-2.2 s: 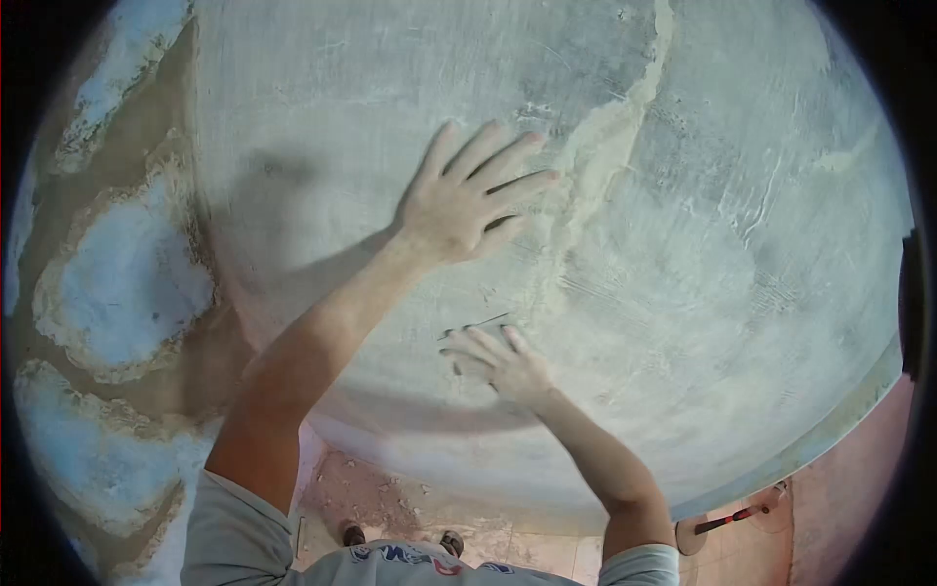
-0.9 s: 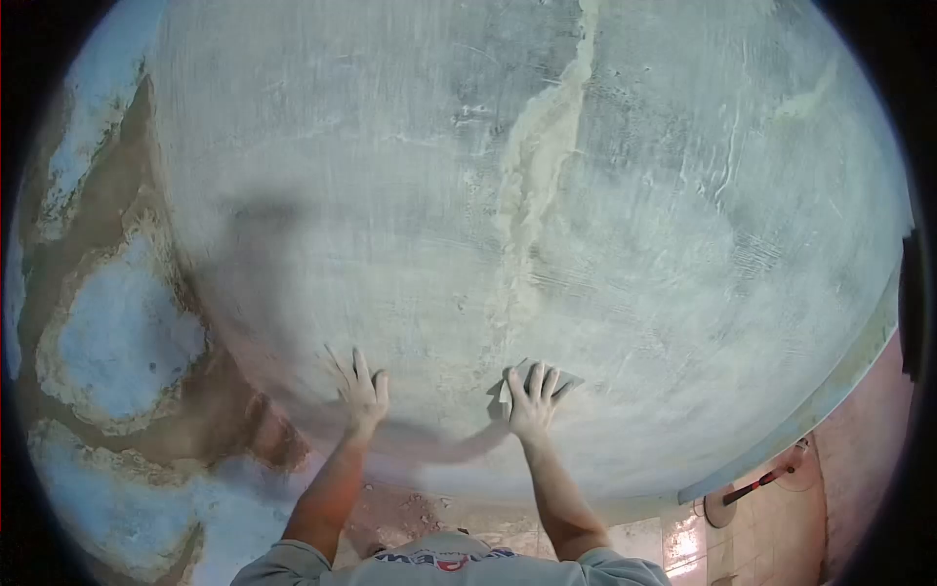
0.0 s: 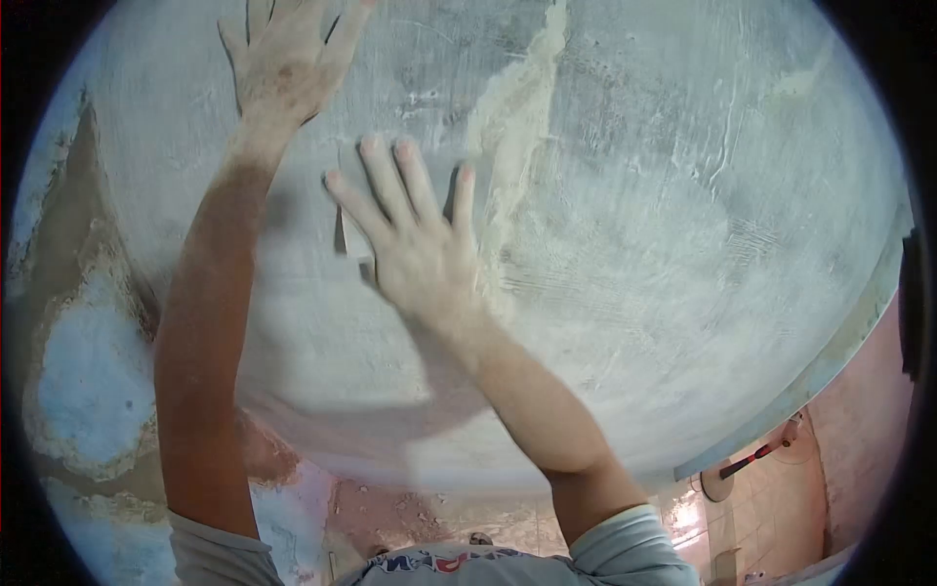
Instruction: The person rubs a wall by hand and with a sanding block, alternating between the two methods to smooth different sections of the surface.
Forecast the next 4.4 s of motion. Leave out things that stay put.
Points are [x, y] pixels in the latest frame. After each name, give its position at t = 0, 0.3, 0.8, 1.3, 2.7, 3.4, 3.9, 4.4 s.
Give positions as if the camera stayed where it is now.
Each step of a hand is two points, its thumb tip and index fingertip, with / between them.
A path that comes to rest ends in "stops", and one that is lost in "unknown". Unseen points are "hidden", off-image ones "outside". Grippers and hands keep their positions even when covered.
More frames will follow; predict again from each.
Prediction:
gray sandpaper sheet: [392, 205] [426, 356] [556, 359] [495, 34] [297, 237] [606, 307] [462, 225] [247, 133]
left hand: [345, 16]/outside [479, 26]/outside [547, 268]/[577, 208] [448, 363]/[441, 324] [401, 386]/[358, 351] [439, 137]/[455, 66] [562, 161]/[602, 109] [459, 282]/[500, 239]
right hand: [371, 250]/[333, 174] [407, 381]/[385, 337] [529, 371]/[552, 337] [475, 50]/outside [337, 278]/[303, 291] [578, 328]/[574, 293] [319, 377]/[301, 345] [221, 174]/[204, 114]

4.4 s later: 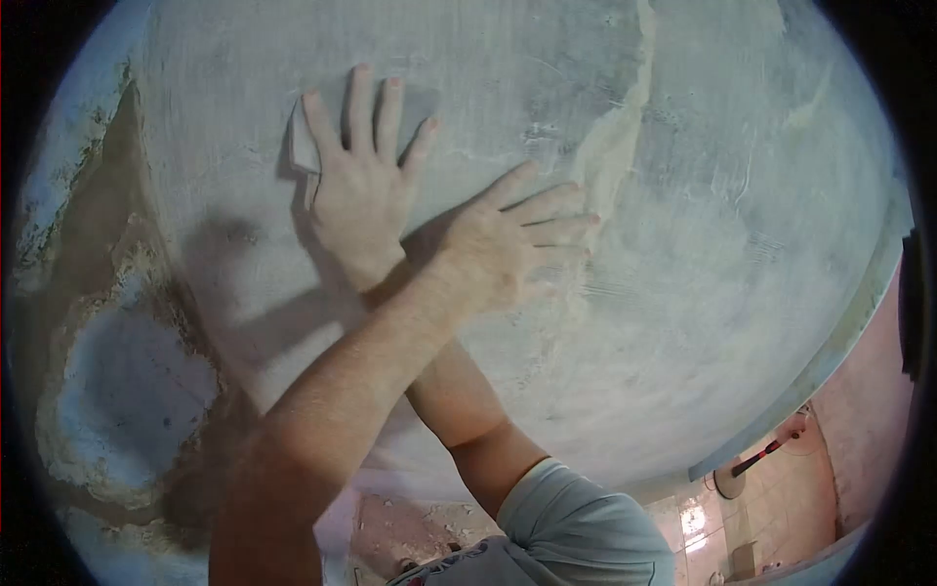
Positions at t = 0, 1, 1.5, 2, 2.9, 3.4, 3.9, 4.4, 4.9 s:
gray sandpaper sheet: [359, 132] [712, 90] [592, 302] outside [181, 134] [169, 154] [227, 26] outside [792, 249]
left hand: [556, 287]/[588, 250] [521, 365]/[514, 334] [338, 315]/[295, 285] [322, 363]/[280, 347] [260, 341]/[221, 314] [247, 377]/[234, 354] [270, 363]/[254, 337] [400, 295]/[374, 250] [569, 144]/[589, 89]
right hand: [320, 172]/[315, 104] [679, 100]/[680, 54] [582, 297]/[593, 259] [251, 17]/outside [188, 227]/[165, 189] [171, 193]/[137, 150] [203, 68]/[188, 24] outside [790, 237]/[804, 226]

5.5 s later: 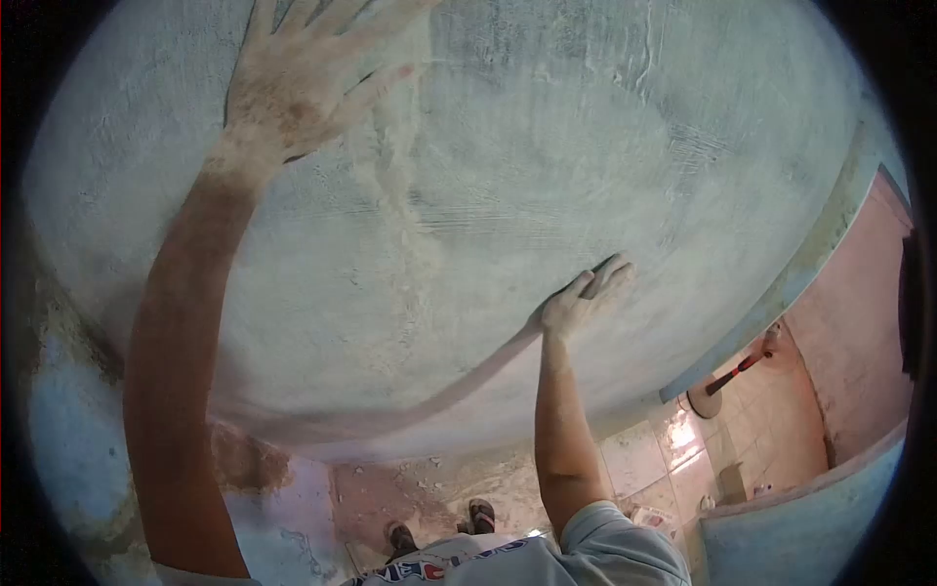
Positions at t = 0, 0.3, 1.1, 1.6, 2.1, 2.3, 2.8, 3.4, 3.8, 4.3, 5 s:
gray sandpaper sheet: [600, 280] [502, 255] [391, 389] [616, 310] [466, 377] [511, 330] [188, 120] [263, 408] [338, 399] [349, 337] [537, 281]
left hand: [391, 70]/outside [221, 113]/[221, 59] [174, 211]/[151, 164] [236, 263]/[200, 218] [246, 302]/[206, 278] [268, 348]/[233, 334] [298, 389]/[283, 399] [264, 458]/[282, 441] [257, 427]/[252, 415] [262, 294]/[222, 261] [275, 44]/outside
right hand: [590, 269]/[621, 254] [476, 250]/[516, 216] [388, 389]/[360, 379] [609, 301]/[629, 290] [507, 363]/[516, 363] [535, 315]/[556, 309] [196, 145]/[150, 116] [268, 424]/[245, 414] [350, 406]/[322, 405] [357, 371]/[315, 352] [532, 316]/[510, 294]

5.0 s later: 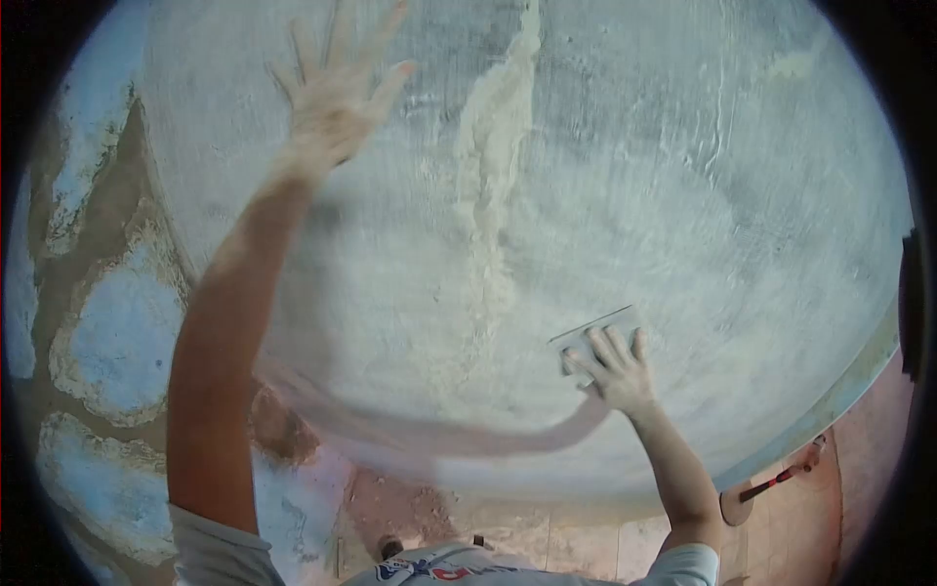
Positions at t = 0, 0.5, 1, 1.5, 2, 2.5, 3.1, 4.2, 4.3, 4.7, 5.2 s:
gray sandpaper sheet: [597, 343] [722, 23] [459, 97] [495, 329] outside outside [233, 293] hidden hidden [706, 202] [800, 267]
left hand: [405, 81]/[398, 25] [557, 224]/[579, 166] [496, 369]/[496, 334] [381, 354]/[360, 314] [273, 263]/[247, 226] [241, 297]/[224, 279] [297, 371]/[274, 353] [271, 399]/[279, 385] [259, 383]/[270, 365] [244, 286]/[236, 253] [422, 156]/[412, 96]
right hand: [585, 375]/[570, 349] [686, 20]/outside [432, 137]/[399, 70] [498, 371]/[454, 330] outside [188, 10]/outside [238, 315]/[209, 291] [320, 56]/[304, 9] outside [691, 186]/[729, 171] [801, 250]/[818, 256]

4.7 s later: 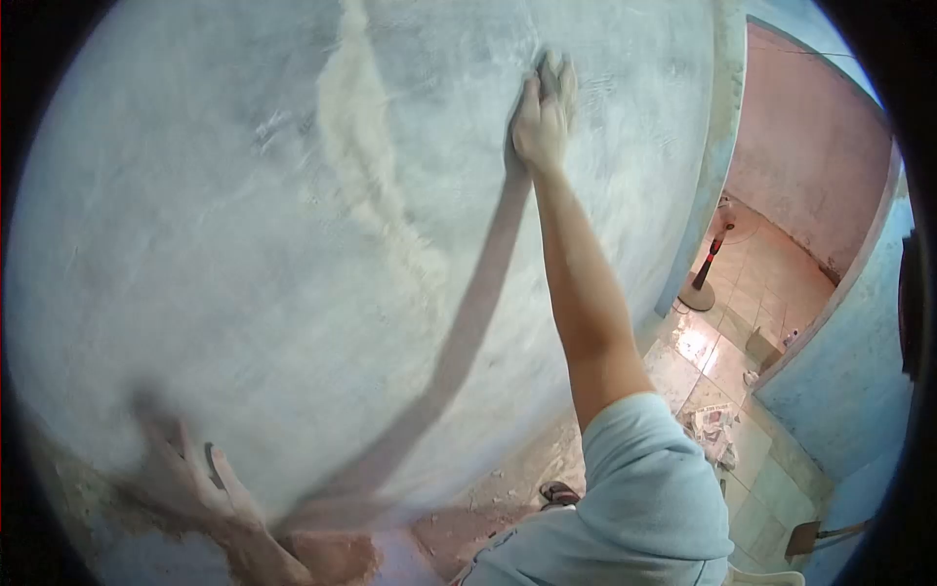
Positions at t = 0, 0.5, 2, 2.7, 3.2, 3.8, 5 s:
gray sandpaper sheet: [545, 85] [626, 92] outside [653, 38] outside hidden hidden
left hand: [210, 446]/[175, 421] [304, 177]/[271, 122] [423, 7]/outside unknown
right hand: [530, 79]/[548, 54] [621, 80]/[635, 77] outside [654, 25]/[659, 24] unknown

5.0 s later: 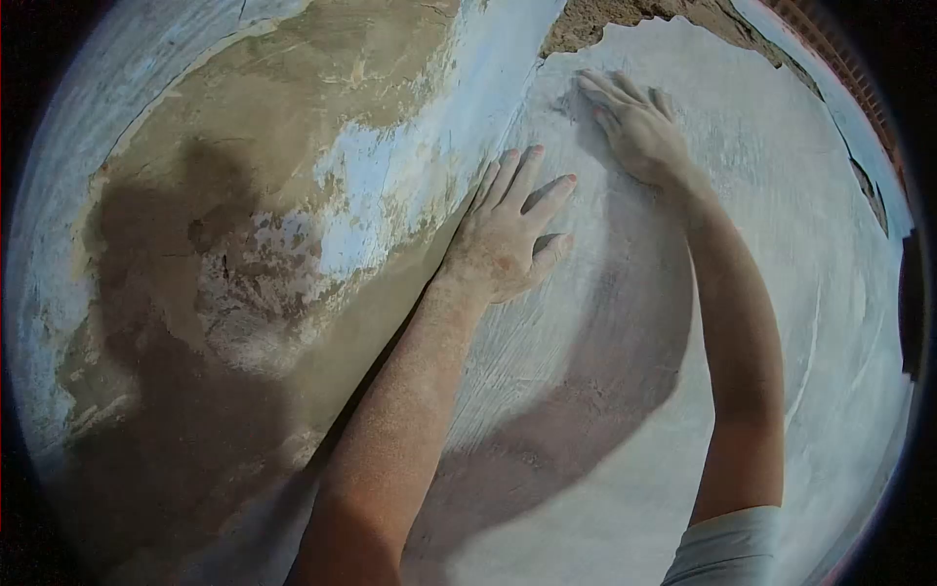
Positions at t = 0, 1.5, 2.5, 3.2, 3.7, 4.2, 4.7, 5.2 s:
gray sandpaper sheet: [615, 105] [613, 118] [647, 79] [682, 138] [857, 281] [866, 388] [837, 270] [632, 204]
left hand: [560, 236]/[567, 178] [555, 237]/[566, 181] [558, 239]/[568, 181] [583, 245]/[583, 190] [753, 293]/[761, 240] [813, 355]/[825, 312] [715, 348]/[732, 292] [479, 434]/[461, 382]
right hand: [601, 100]/[590, 69] [580, 125]/[565, 93] [607, 78]/[615, 51] [661, 145]/[651, 102] [850, 286]/[857, 257] [866, 379]/[875, 367] [828, 270]/[835, 243] [593, 239]/[597, 169]

